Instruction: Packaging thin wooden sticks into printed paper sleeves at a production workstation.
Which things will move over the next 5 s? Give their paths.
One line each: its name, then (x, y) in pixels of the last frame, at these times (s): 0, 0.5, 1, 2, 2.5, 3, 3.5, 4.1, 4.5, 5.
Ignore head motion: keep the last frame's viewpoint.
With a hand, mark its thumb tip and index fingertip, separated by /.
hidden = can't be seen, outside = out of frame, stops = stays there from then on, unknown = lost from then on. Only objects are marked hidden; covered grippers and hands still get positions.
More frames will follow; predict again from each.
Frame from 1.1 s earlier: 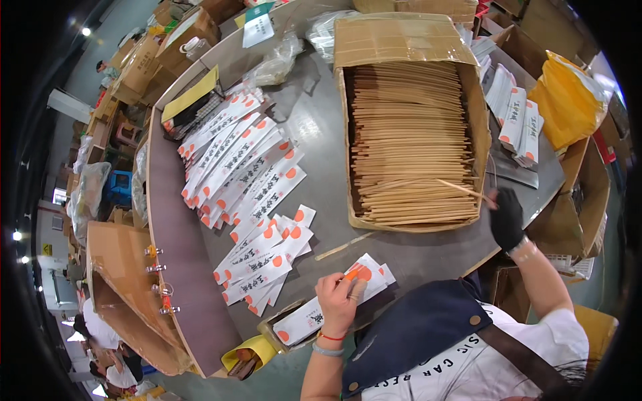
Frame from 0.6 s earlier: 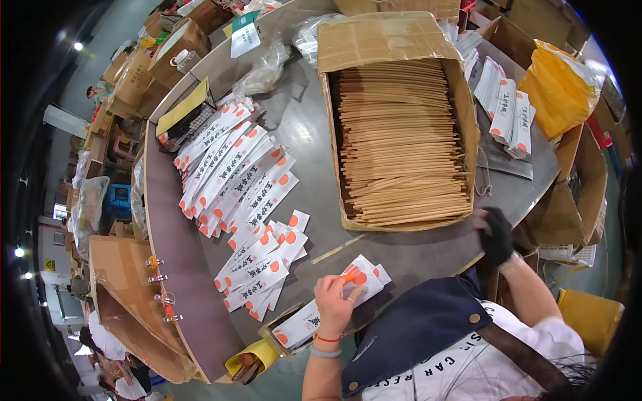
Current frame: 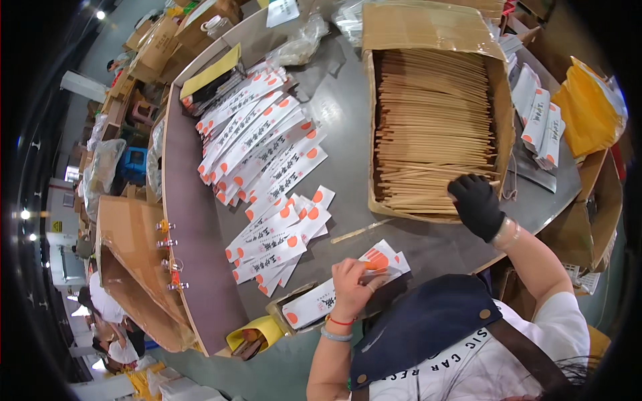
white printed paper sleeve: (327, 296) (323, 296) (338, 278) (290, 268) (290, 268) (290, 268) hidden hidden hidden hidden
white printed paper sleeve: hidden hidden (331, 301) (324, 297) (323, 294) (310, 251) (297, 260) stops
white printed paper sleeve: hidden hidden hidden hidden hidden (355, 281) (327, 298) (348, 292) (342, 288) (335, 292)
left hand: (386, 279)/(373, 269) (384, 275)/(373, 271) (401, 272)/(402, 263) (378, 270)/(368, 268) (382, 271)/(378, 265) (352, 256)/(343, 242) (373, 268)/(364, 255) (385, 257)/(381, 244) (364, 274)/(360, 263) (363, 271)/(358, 260)
right hand: (454, 199)/(449, 190) (447, 254)/(437, 243) (408, 267)/(390, 235) (447, 237)/(445, 234) (443, 248)/(437, 243) (450, 201)/(450, 190) (448, 198)/(450, 188) (532, 310)/(537, 308) (498, 272)/(505, 268) (485, 282)/(492, 274)

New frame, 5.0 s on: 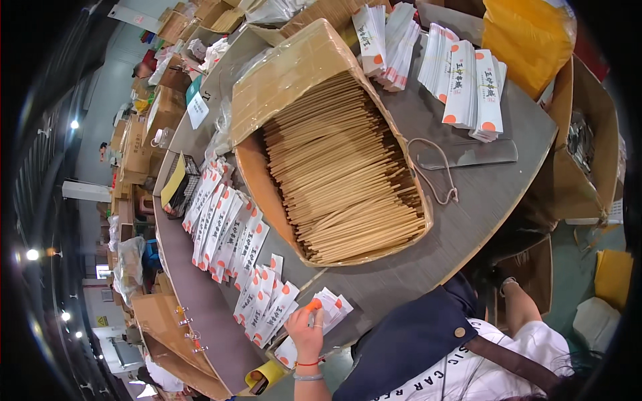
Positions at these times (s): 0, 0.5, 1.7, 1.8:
right hand: (493, 269)/(501, 258) (358, 228)/(341, 198) (380, 273)/(376, 269) (380, 274)/(376, 270)

